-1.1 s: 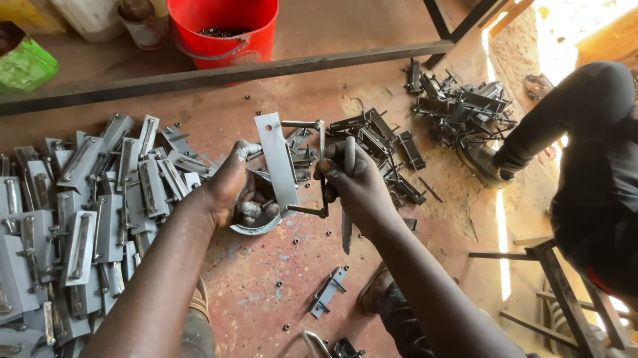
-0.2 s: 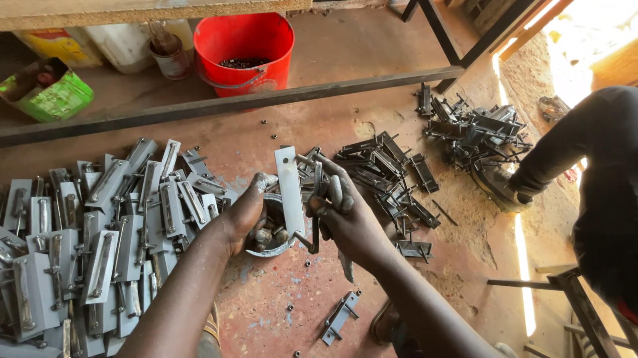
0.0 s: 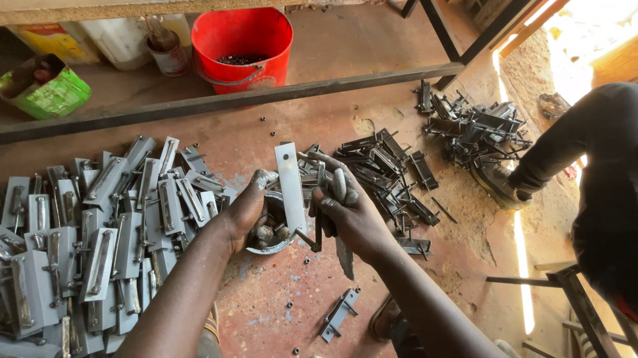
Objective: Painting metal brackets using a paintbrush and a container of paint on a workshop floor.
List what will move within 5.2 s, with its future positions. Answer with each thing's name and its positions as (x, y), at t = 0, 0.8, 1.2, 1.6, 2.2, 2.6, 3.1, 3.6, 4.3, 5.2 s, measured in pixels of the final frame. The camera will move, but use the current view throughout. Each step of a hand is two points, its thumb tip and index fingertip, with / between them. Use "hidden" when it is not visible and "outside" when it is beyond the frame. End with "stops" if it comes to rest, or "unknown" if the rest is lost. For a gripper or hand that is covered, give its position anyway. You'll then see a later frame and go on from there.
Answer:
gray painted angle bracket: (291, 189) (291, 182) (292, 184) (296, 188) (287, 178) (294, 180) (296, 190) (202, 203) (108, 216) (167, 205)
U-shaped metal bolt handle: (319, 202) (321, 192) (318, 196) (321, 196) (299, 183) (299, 185) (285, 188) (171, 206) (57, 223) (166, 206)
long gray hand tool: (343, 223) (349, 213) (349, 219) (349, 220) (350, 221) (342, 220) (346, 222) (307, 280) hidden hidden
left hand: (280, 174)/(301, 208) (286, 170)/(307, 203) (284, 171)/(300, 202) (289, 172)/(309, 203) (278, 162)/(310, 202) (291, 171)/(309, 209) (275, 159)/(302, 215) (252, 172)/(229, 178) (218, 149)/(211, 160) (302, 175)/(290, 184)
right hand: (311, 194)/(313, 160) (313, 183)/(322, 155) (309, 192)/(313, 171) (310, 190)/(308, 177) (295, 219)/(296, 187) (289, 215)/(296, 187) (296, 206)/(303, 199) (261, 236)/(271, 242) (115, 226)/(146, 231) (360, 217)/(367, 216)

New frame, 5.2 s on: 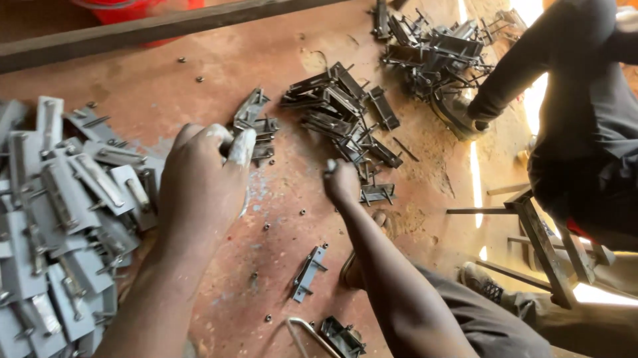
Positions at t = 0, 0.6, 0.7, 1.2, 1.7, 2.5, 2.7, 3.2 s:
long gray hand tool: hidden hidden hidden (407, 188) (335, 201) (323, 198) (320, 201) (321, 188)
unpainted steel angle bracket: hidden (367, 181) (371, 175) (332, 195) (282, 157) (267, 160) (259, 169) (226, 169)
dark U-shaped metal bolt handle: hidden hidden hidden (348, 183) (295, 166) (283, 165) (280, 170) (308, 182)
left hand: (244, 138)/(230, 152) (269, 147)/(252, 155) (269, 147)/(254, 154) (357, 200)/(331, 194) (270, 121)/(268, 137) (267, 152)/(265, 151) (245, 152)/(244, 154) (224, 145)/(224, 146)
right hand: (324, 171)/(331, 168) (365, 175)/(375, 169) (373, 167)/(382, 164) (347, 182)/(335, 139) (285, 160)/(296, 165) (279, 175)/(292, 166) (269, 188)/(281, 181) (309, 194)/(317, 187)

